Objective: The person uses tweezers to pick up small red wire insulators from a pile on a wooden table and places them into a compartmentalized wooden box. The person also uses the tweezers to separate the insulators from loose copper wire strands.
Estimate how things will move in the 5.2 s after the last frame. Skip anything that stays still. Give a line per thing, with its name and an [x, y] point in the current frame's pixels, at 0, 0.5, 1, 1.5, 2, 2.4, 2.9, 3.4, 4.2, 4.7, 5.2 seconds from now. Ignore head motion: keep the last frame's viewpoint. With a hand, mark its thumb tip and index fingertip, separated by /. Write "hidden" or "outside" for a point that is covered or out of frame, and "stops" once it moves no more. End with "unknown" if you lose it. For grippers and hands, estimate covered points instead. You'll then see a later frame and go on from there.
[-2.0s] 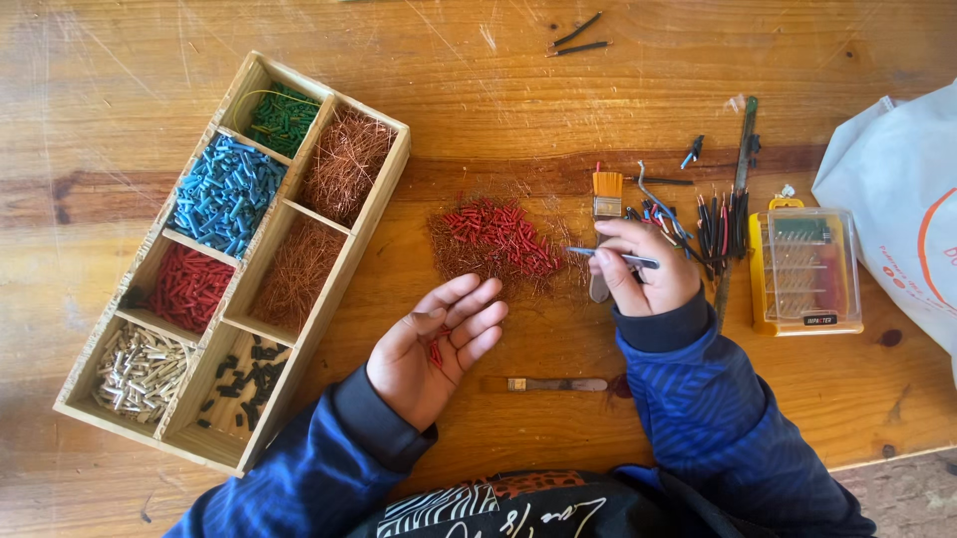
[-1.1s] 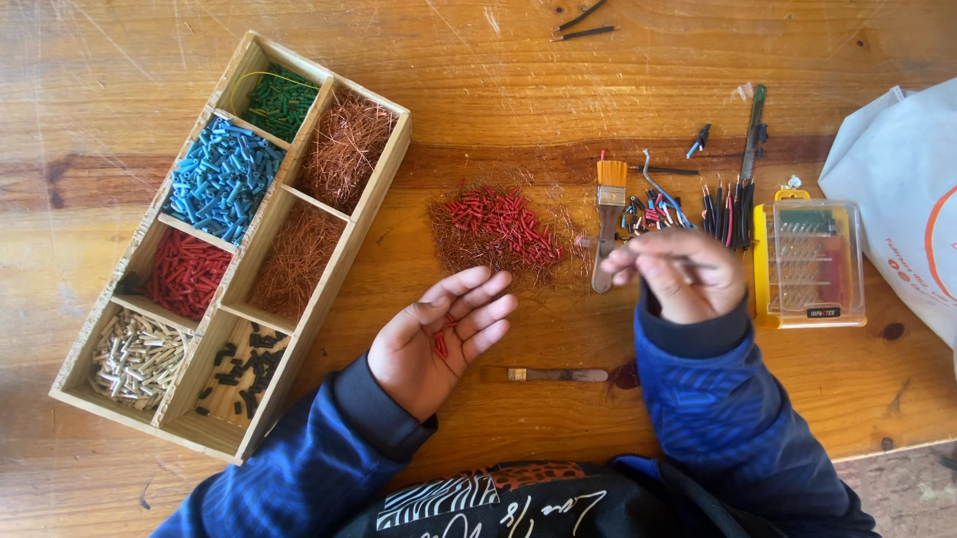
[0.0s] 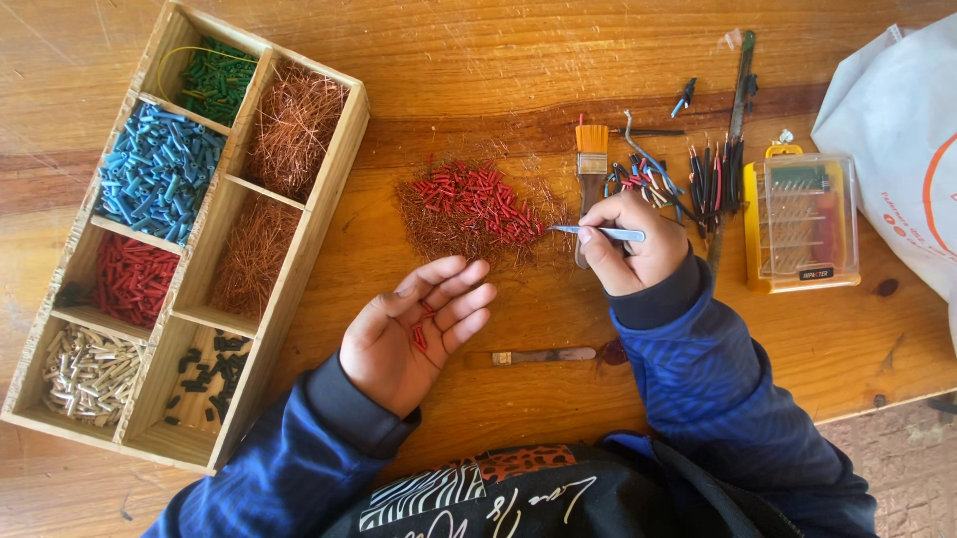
metal tweezers: [598, 232] [602, 222] [610, 222] [592, 218] [576, 223] [571, 220] [587, 221] [578, 217] [581, 219] [586, 272] [695, 187]
right hand: [584, 228]/[586, 229] [595, 223]/[585, 206] [608, 232]/[598, 223] [579, 221]/[574, 211] [561, 223]/[557, 222] [558, 222]/[554, 215] [587, 232]/[579, 220] [566, 212]/[570, 209] [572, 227]/[576, 220] [589, 284]/[595, 266] [687, 181]/[698, 184]

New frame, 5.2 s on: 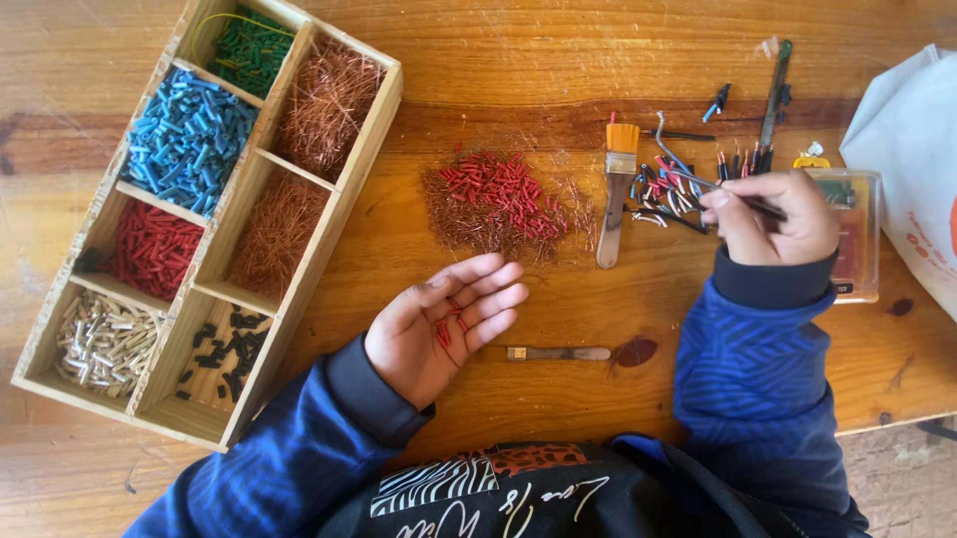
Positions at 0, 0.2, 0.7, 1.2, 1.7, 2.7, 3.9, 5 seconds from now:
metal tweezers: [727, 194] [728, 193] [619, 224] [596, 230] [604, 216] [611, 240] [612, 242] [593, 227]
right hand: [719, 189]/[731, 192] [723, 193]/[729, 189] [624, 228]/[618, 209] [590, 229]/[586, 211] [598, 215]/[592, 209] [610, 231]/[606, 229] [600, 237]/[601, 234] [603, 226]/[598, 220]

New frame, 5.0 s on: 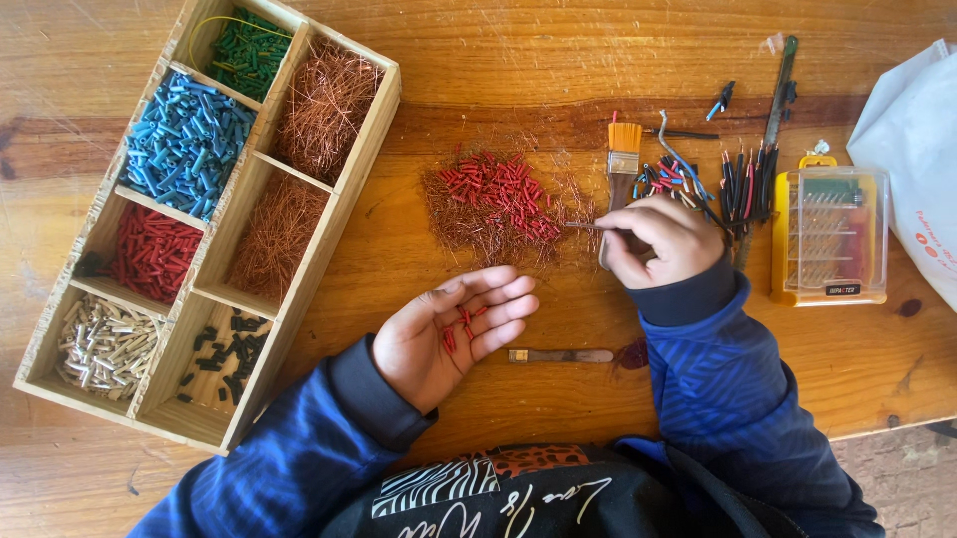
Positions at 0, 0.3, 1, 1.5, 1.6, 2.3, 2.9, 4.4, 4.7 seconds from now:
metal tweezers: [595, 227] [610, 219] [612, 226] [624, 221] [622, 221] [612, 245] [558, 271] [575, 261] [612, 222]
left hand: [460, 286]/[513, 270] [459, 287]/[512, 270] [455, 287]/[511, 271] [456, 288]/[512, 272] [456, 289]/[512, 272] [457, 288]/[514, 271] [465, 288]/[521, 264] [470, 285]/[492, 288] [465, 283]/[495, 284]
right hand: [605, 227]/[600, 220] [620, 215]/[612, 211] [616, 221]/[611, 220] [624, 215]/[622, 210] [622, 216]/[619, 211] [626, 241]/[612, 237] [586, 259]/[565, 264] [597, 263]/[576, 256] [619, 220]/[610, 211]

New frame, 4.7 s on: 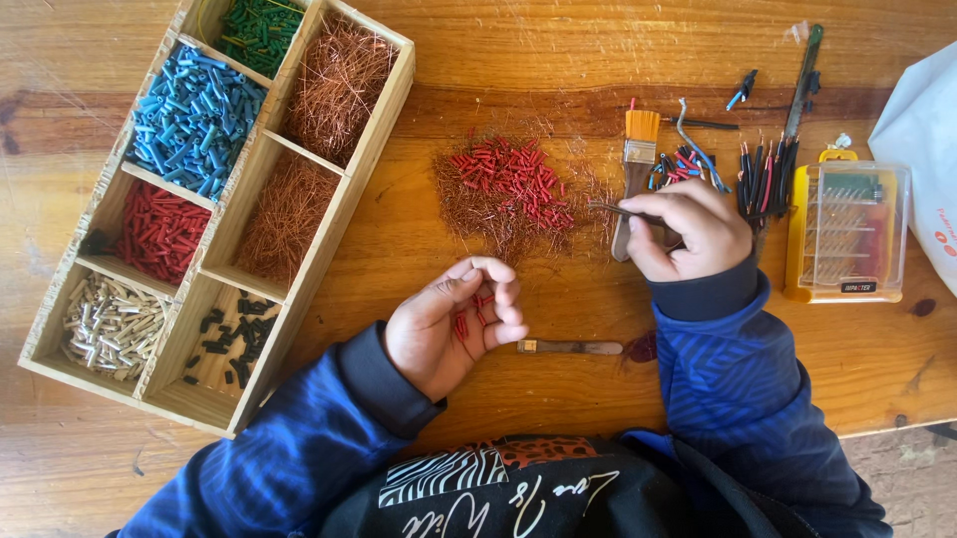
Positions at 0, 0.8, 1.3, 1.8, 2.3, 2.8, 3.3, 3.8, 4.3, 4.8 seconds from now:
metal tweezers: [628, 214] [622, 213] [618, 212] [644, 210] [617, 212] [611, 217] [611, 224] [604, 224] [608, 218] [598, 224]
handful of red wire insulators: [465, 318] [462, 321] [463, 321] [463, 321] [463, 322] [467, 302] [488, 280] stops
left hand: [476, 273]/[506, 274] [476, 286]/[523, 258] [472, 282]/[521, 256] [473, 281]/[524, 259] [470, 279]/[522, 260] [477, 255]/[526, 232] [495, 221]/[544, 203] [499, 220]/[552, 212] [486, 220]/[557, 220] [476, 214]/[554, 217]
right hand: [635, 212]/[626, 202] [630, 213]/[619, 204] [629, 211]/[615, 203] [651, 207]/[636, 198] [628, 212]/[616, 207] [626, 217]/[617, 210] [620, 223]/[612, 218] [613, 224]/[605, 217] [615, 214]/[604, 209] [603, 222]/[598, 216]

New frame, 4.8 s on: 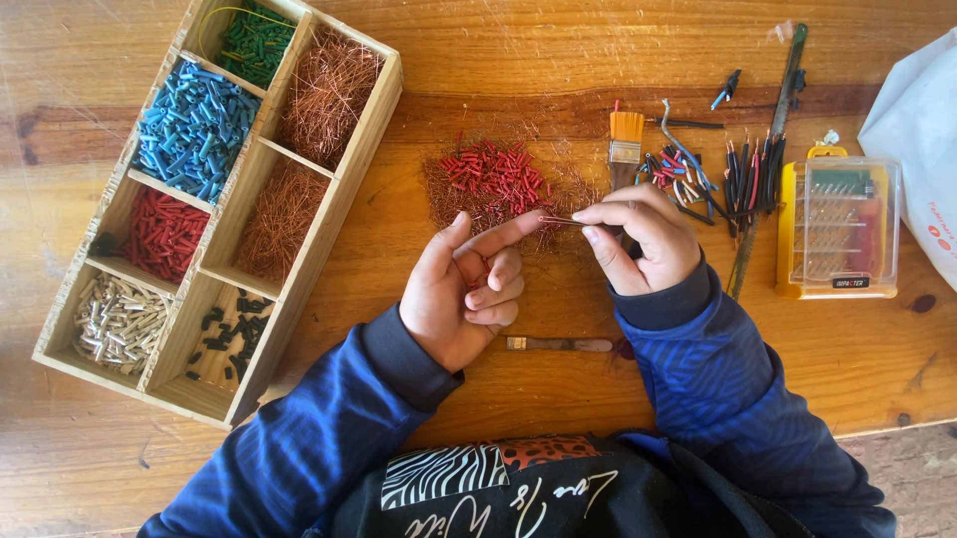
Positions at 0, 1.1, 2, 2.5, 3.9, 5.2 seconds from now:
metal tweezers: [580, 223] [573, 222] [545, 216] [540, 220] [540, 247] [583, 215]
handful of red wire insulators: [480, 276] hidden [415, 308] [417, 308] hidden [439, 301]
left hand: [462, 215]/[540, 217] [400, 234]/[457, 210] [401, 256]/[453, 233] [406, 257]/[456, 235] [480, 248]/[491, 233] [441, 259]/[480, 227]
right hand: [585, 220]/[580, 215] [581, 217]/[569, 213] [535, 212]/[532, 206] [530, 214]/[527, 211] [545, 249]/[535, 240] [588, 215]/[581, 209]

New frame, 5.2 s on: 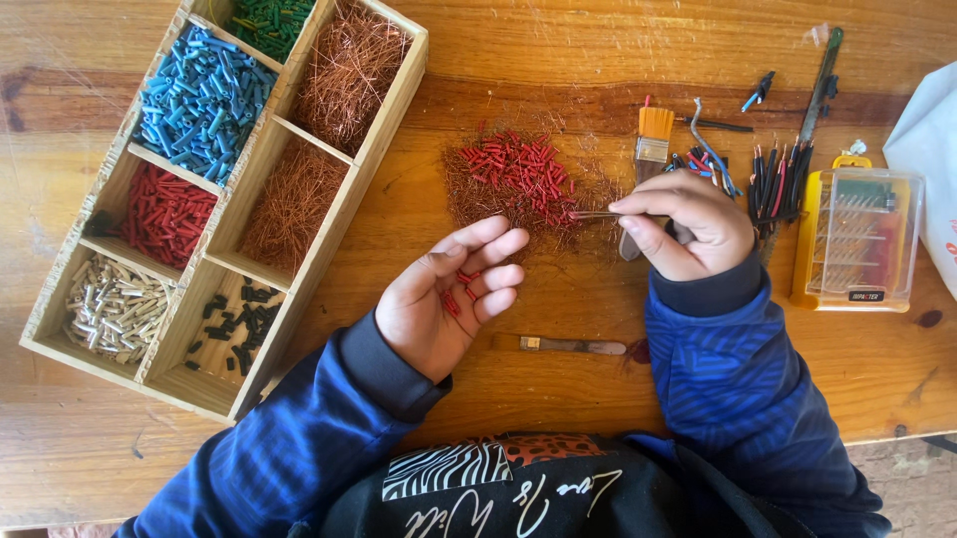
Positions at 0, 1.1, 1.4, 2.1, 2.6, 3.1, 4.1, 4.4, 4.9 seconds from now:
metal tweezers: [612, 215] [601, 195] [610, 225] [613, 188] [611, 191] [608, 189] [598, 171] [596, 168] [625, 197]
left hand: [461, 254]/[502, 221] [471, 255]/[519, 233] [475, 255]/[526, 237] stops
right hand: [617, 215]/[611, 209] [609, 191]/[605, 188] [623, 223]/[617, 216] [624, 185]/[620, 177] [617, 189]/[614, 182] [616, 191]/[616, 184] [612, 160]/[606, 164] [612, 156]/[604, 161] [642, 185]/[637, 175]

